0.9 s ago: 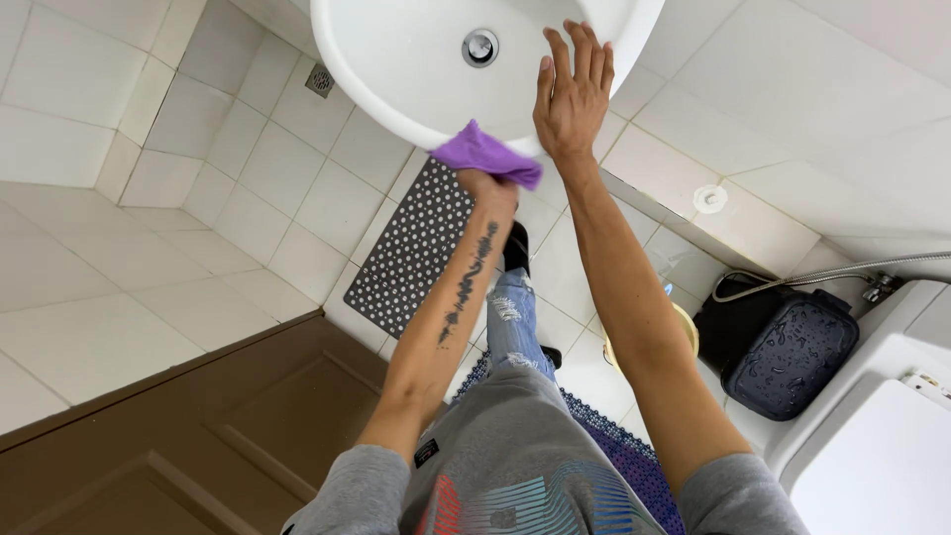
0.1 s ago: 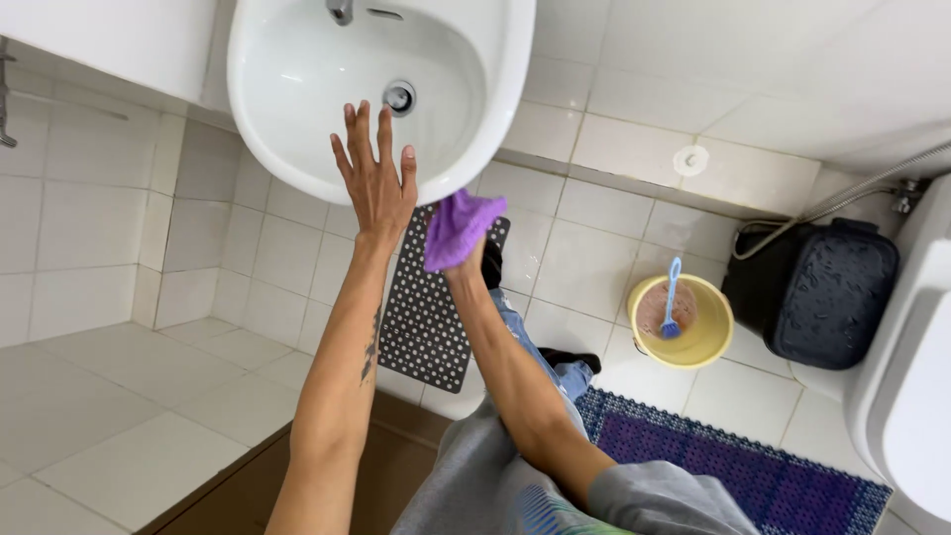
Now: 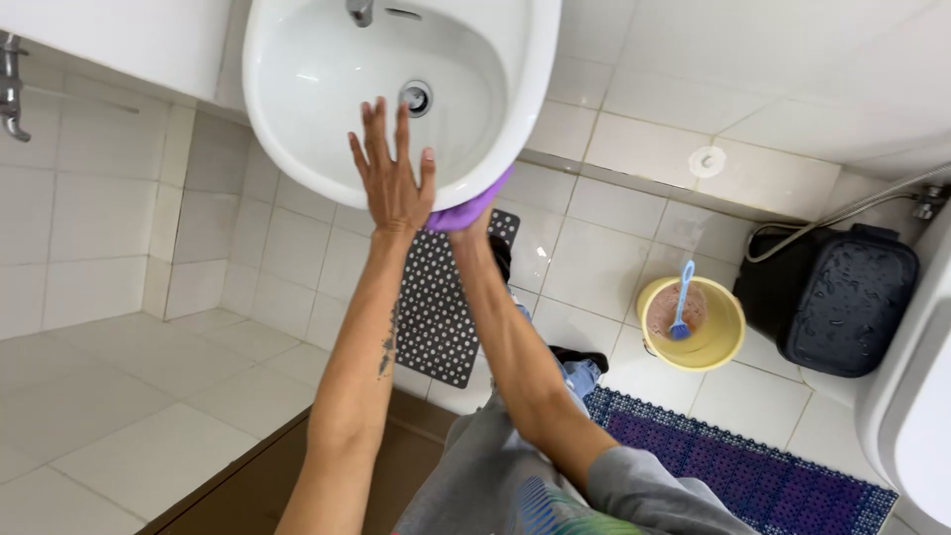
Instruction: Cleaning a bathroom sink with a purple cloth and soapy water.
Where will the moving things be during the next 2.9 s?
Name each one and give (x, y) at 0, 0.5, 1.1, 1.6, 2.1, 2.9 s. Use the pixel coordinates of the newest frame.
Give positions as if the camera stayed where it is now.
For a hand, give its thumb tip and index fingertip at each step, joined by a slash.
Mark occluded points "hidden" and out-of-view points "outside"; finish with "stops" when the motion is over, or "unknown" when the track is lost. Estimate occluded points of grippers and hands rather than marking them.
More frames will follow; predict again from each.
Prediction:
purple cloth: (465, 211) (566, 46) (526, 127) (458, 156) (363, 214) (457, 56)
left hand: (428, 149)/(401, 106) (430, 151)/(404, 101) (430, 150)/(404, 101) (427, 154)/(398, 107) (357, 344)/(321, 318) (343, 472)/(324, 453)
right hand: (512, 165)/(479, 140) (588, 2)/outside (551, 87)/(548, 98) (465, 141)/(475, 102) (336, 198)/(332, 175) (454, 64)/(455, 58)

